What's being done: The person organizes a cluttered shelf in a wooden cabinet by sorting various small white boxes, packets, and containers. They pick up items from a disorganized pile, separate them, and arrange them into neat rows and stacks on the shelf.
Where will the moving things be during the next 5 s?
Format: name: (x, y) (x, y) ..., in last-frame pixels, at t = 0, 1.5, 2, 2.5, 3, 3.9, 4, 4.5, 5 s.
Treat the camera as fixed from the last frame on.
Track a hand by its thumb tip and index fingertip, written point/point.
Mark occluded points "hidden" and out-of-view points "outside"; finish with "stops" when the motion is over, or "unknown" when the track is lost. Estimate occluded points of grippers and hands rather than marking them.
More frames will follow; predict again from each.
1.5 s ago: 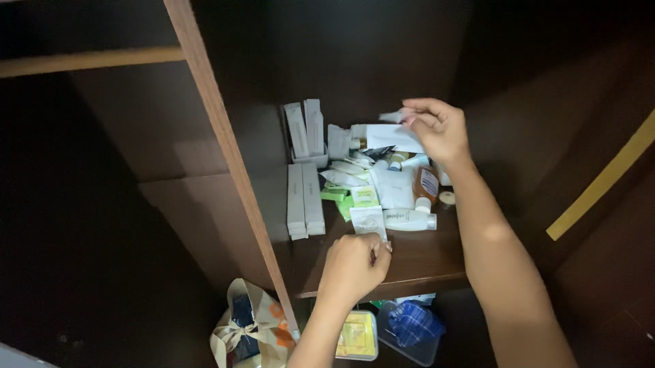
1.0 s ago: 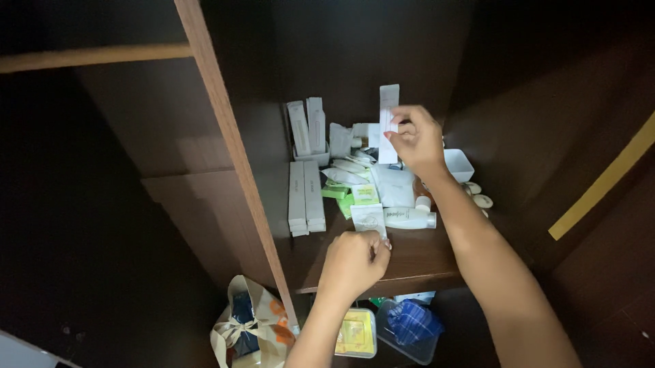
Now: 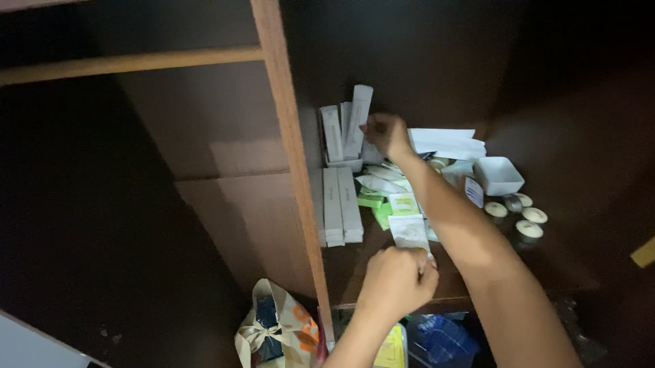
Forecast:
narrow white packet: (357, 122) (349, 132) stops
wide flat white packet with red mark: (446, 146) (446, 146) (446, 146) (446, 146) (446, 146) (430, 142) (429, 144) (485, 96) (411, 117)
left hand: (428, 268)/(418, 279) (426, 272)/(415, 281) (426, 272)/(416, 282) (435, 277)/(426, 286) (438, 279)/(427, 293) (434, 279)/(416, 291) stops
right hand: (367, 130)/(365, 127) (357, 145)/(359, 130) (388, 128)/(389, 121) (492, 134)/(479, 132) (436, 154)/(429, 156) (447, 170)/(435, 141) (446, 165)/(434, 146) (469, 106)/(483, 84) (406, 122)/(405, 112)

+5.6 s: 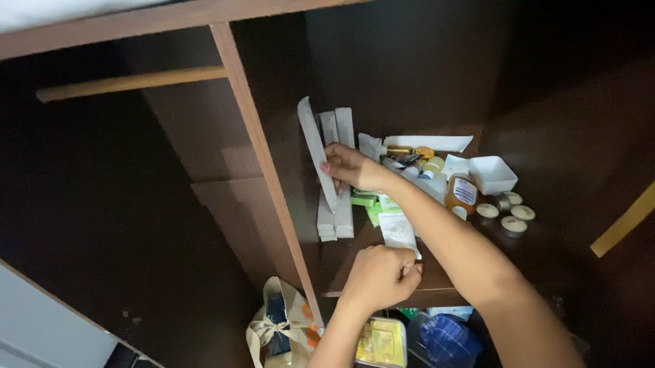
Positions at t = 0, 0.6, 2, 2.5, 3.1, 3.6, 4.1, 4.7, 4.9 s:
wide flat white packet with red mark: (317, 153) (338, 151) (325, 198) stops
wide flat white packet: (428, 143) (428, 143) (418, 132) (415, 112) (392, 111) (368, 136) (337, 169) (350, 145) (368, 124)
left hand: (416, 270)/(399, 278) (418, 269)/(398, 276) (413, 262)/(395, 269) (407, 260)/(391, 271) stops
right hand: (325, 167)/(323, 161) (338, 165)/(342, 166) (429, 148)/(429, 127) (438, 120)/(435, 118) (411, 103)/(398, 108) (378, 110)/(371, 131) (348, 167)/(348, 158) (367, 160)/(362, 119) (388, 136)/(392, 117)

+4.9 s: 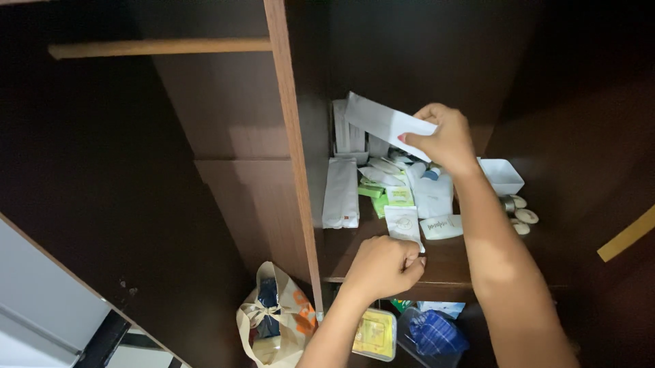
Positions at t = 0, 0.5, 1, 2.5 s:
wide flat white packet: (391, 126) (411, 138) (343, 189) (343, 199)
right hand: (405, 141)/(411, 123) (423, 99)/(437, 99) (354, 153)/(362, 149) (358, 173)/(363, 173)

